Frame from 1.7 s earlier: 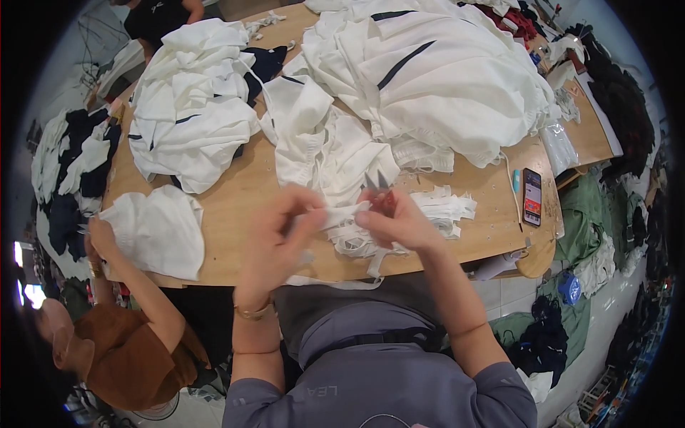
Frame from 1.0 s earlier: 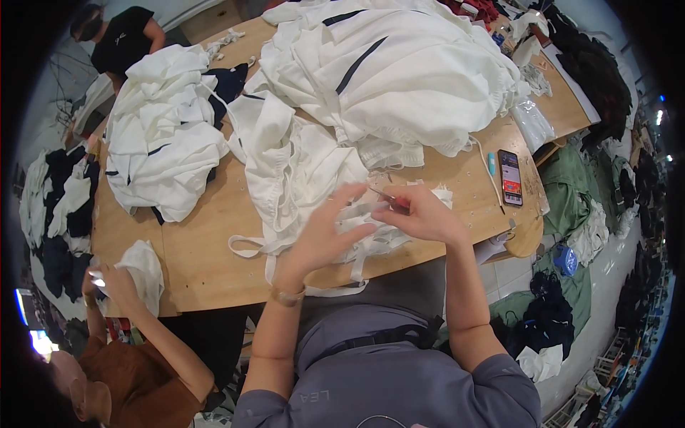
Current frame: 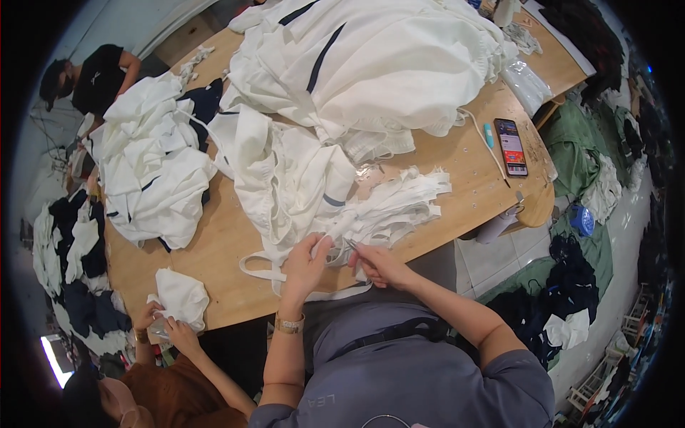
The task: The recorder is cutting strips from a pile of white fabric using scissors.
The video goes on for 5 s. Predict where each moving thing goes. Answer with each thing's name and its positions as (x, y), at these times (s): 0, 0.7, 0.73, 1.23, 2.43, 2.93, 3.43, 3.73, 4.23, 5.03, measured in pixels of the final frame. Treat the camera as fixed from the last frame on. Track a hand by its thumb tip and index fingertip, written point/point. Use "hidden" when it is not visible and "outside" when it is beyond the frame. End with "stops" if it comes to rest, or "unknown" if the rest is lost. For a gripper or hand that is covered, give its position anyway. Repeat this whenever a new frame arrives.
red-handled thread snips: (356, 250) (374, 201) (384, 193) (404, 180) (358, 251) (355, 245) (365, 221) (434, 164) (417, 203) (351, 247)
white fabric strip: (336, 238) (341, 242) (340, 238) (354, 213) hidden hidden hidden hidden hidden hidden
white fabric strip: (255, 267) (255, 267) (255, 267) (255, 267) (270, 273) (269, 274) (271, 274) (369, 207) (374, 203) hidden
white fabric strip: (334, 294) (334, 294) (334, 294) (334, 294) (334, 294) (334, 294) (334, 294) (334, 294) (334, 294) (331, 243)
left hand: (328, 240)/(327, 246) (328, 263)/(330, 269) (325, 264)/(326, 271) (331, 229)/(319, 210) (338, 232)/(336, 234) (341, 235)/(342, 236) (348, 238)/(342, 235) (331, 236)/(334, 242) (330, 232)/(330, 237) (339, 238)/(341, 241)
right hand: (362, 243)/(356, 265) (355, 205)/(344, 216) (361, 193)/(349, 204) (382, 178)/(368, 186) (358, 237)/(349, 261) (354, 230)/(356, 253) (353, 228)/(356, 236) (420, 165)/(418, 174) (415, 199)/(408, 212) (350, 232)/(351, 255)

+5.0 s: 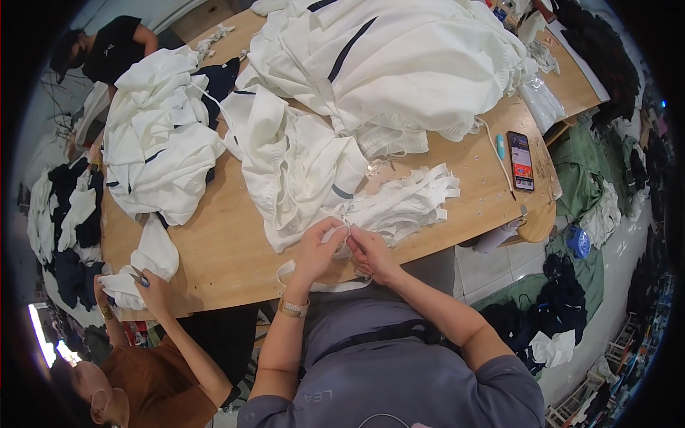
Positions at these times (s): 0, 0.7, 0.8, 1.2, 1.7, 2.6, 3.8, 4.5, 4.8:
red-handled thread snips: (355, 241) (357, 243) (357, 242) (363, 240) (357, 236) (357, 239) (392, 199) (490, 158) (458, 193)
white fabric strip: (335, 234) (336, 231) (335, 231) (335, 229) (336, 226) (341, 233) (358, 228) (399, 195) (392, 200)
left hand: (345, 230)/(346, 234) (342, 224)/(343, 228) (342, 224)/(344, 229) (340, 221)/(342, 226) (335, 218)/(339, 223) (346, 228)/(347, 233) (357, 237)/(352, 231) (339, 232)/(338, 237) (343, 230)/(338, 235)
right hand: (356, 226)/(354, 249) (359, 227)/(348, 249) (362, 223)/(348, 245) (363, 224)/(355, 246) (359, 226)/(354, 248) (361, 226)/(360, 249) (378, 207)/(380, 216) (477, 157)/(475, 164) (451, 187)/(442, 195)

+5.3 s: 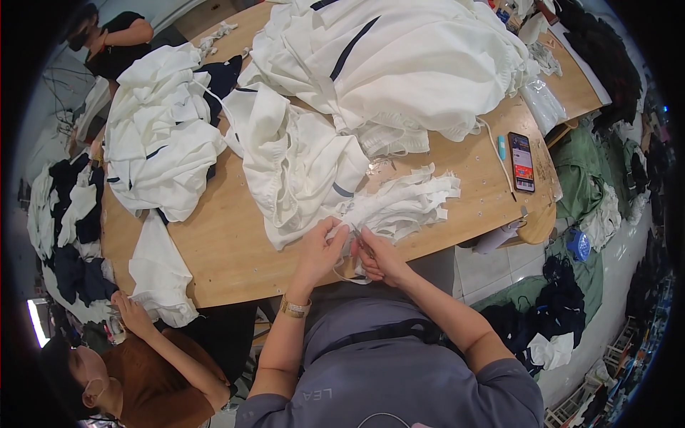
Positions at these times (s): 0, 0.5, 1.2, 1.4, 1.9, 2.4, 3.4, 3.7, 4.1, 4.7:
red-handled thread snips: (361, 241) (358, 238) (360, 239) (359, 238) (356, 233) (356, 235) (359, 236) (361, 228) (380, 197) (479, 168)
white fabric strip: (345, 239) (344, 235) (344, 233) (343, 233) (343, 234) (343, 234) (344, 232) (343, 232) (356, 225) (394, 200)
left hand: (346, 228)/(344, 232) (347, 230)/(348, 230) (349, 231)/(352, 232) (348, 233)/(349, 236) (346, 234)/(345, 235) (347, 236)/(345, 238) (345, 232)/(346, 228) (345, 235)/(344, 233) (356, 240)/(349, 235) (325, 236)/(320, 237)
right hand: (365, 228)/(357, 254) (363, 225)/(359, 249) (362, 223)/(359, 249) (361, 223)/(357, 249) (360, 224)/(365, 249) (360, 224)/(364, 250) (362, 221)/(360, 251) (367, 216)/(360, 244) (367, 205)/(367, 209) (467, 166)/(468, 175)

